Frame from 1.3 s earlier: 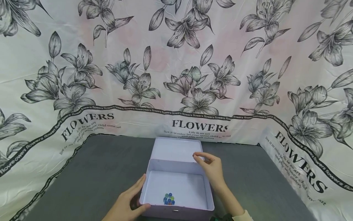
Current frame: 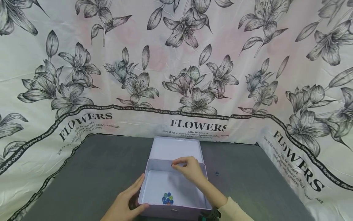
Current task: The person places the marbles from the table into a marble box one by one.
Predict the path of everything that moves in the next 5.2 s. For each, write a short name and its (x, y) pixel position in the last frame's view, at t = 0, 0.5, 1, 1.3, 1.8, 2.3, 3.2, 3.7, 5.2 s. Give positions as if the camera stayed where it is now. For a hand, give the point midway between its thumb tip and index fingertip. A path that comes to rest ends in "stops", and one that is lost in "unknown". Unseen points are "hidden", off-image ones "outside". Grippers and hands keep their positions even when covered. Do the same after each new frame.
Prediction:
red marble: (172, 165) (170, 178) (167, 191) stops
blue marble: (217, 174) (217, 174) (217, 174) (217, 174) (217, 174) (217, 174) (217, 174) (216, 172) (217, 163)
right hand: (175, 164) (174, 177) (173, 175) (173, 169) (184, 160) (208, 159) (217, 169) (218, 170) (219, 162)

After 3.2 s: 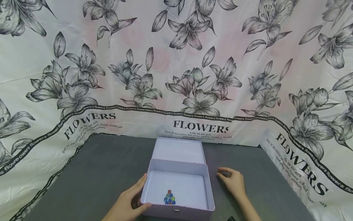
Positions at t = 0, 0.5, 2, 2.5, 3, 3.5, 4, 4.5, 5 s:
blue marble: (220, 173) (219, 174) (220, 164) (220, 159) (206, 162) (186, 161) (172, 161) (169, 167) (169, 179)
right hand: (220, 170) (220, 172) (221, 164) (222, 159) (208, 162) (187, 161) (175, 161) (172, 167) (171, 179)

